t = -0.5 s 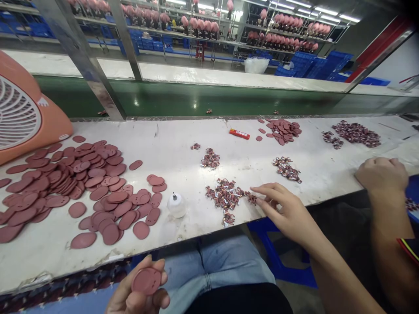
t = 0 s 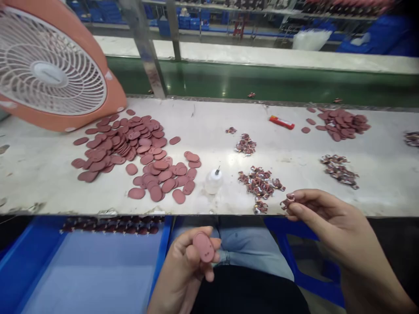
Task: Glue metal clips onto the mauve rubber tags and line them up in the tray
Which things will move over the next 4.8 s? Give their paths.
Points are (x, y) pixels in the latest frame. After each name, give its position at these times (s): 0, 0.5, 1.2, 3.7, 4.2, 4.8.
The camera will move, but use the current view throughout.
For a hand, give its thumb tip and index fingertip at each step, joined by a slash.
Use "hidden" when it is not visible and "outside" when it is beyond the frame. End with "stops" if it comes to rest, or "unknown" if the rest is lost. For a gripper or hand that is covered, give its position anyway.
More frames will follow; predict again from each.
mauve oval rubber tag: (204, 247) (208, 265) (207, 264) (216, 251) (221, 264) (220, 266)
brown and silver metal clip: (287, 204) (216, 255) (213, 262) hidden hidden hidden
brown and silver metal clip: hidden hidden hidden (289, 192) (230, 253) (227, 264)
left hand: (199, 239)/(206, 231) (200, 263)/(216, 258) (200, 257)/(215, 263) (216, 241)/(217, 238) (213, 255)/(228, 269) (214, 256)/(228, 268)
right hand: (288, 204)/(287, 201) (224, 258)/(216, 260) (223, 257)/(214, 264) (290, 194)/(284, 191) (235, 257)/(232, 260) (237, 268)/(229, 274)

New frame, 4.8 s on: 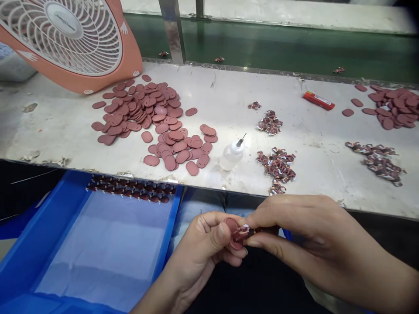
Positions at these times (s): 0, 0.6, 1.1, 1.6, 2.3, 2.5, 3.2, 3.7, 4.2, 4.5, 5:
mauve oval rubber tag: (234, 233) (234, 235) (236, 249) (233, 239) (234, 241) (230, 234) (218, 227) (218, 226) (215, 222) stops
brown and silver metal clip: (243, 232) (241, 240) (241, 248) (241, 257) (243, 256) (235, 241) (221, 226) (222, 227) (219, 223) (217, 221) (215, 222)
left hand: (229, 223)/(241, 237) (232, 225)/(241, 234) (237, 257)/(244, 239) (232, 234)/(241, 234) (235, 231)/(243, 241) (225, 223)/(240, 239) (209, 212)/(227, 229) (214, 215)/(227, 218) (210, 212)/(219, 220) stops

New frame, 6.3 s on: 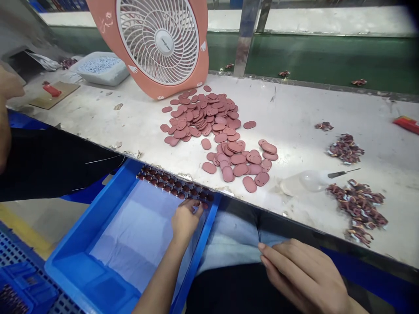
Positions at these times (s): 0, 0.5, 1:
left hand: (200, 205)/(202, 206) (204, 205)/(204, 207) (207, 201)/(204, 194)
right hand: (272, 256)/(263, 252) (279, 249)/(270, 244) unknown

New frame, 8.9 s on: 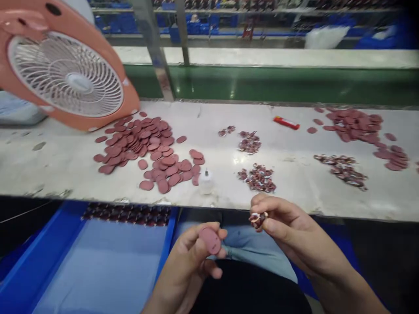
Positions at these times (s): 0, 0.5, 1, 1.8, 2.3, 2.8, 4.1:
mauve oval rubber tag: (209, 241) (208, 246) (211, 246) (212, 245) (210, 252) (204, 252) (169, 223)
brown and silver metal clip: (258, 219) (232, 227) (221, 240) (219, 247) (215, 262) (214, 267) (170, 235)
left hand: (210, 233)/(215, 227) (205, 241)/(218, 236) (207, 243)/(218, 252) (208, 237)/(224, 247) (208, 252)/(218, 248) (203, 253)/(213, 249) (152, 240)/(173, 227)
right hand: (264, 223)/(256, 216) (232, 236)/(225, 223) (225, 267)/(224, 239) (226, 244)/(220, 250) (225, 259)/(217, 261) (224, 259)/(209, 265) (182, 235)/(171, 233)

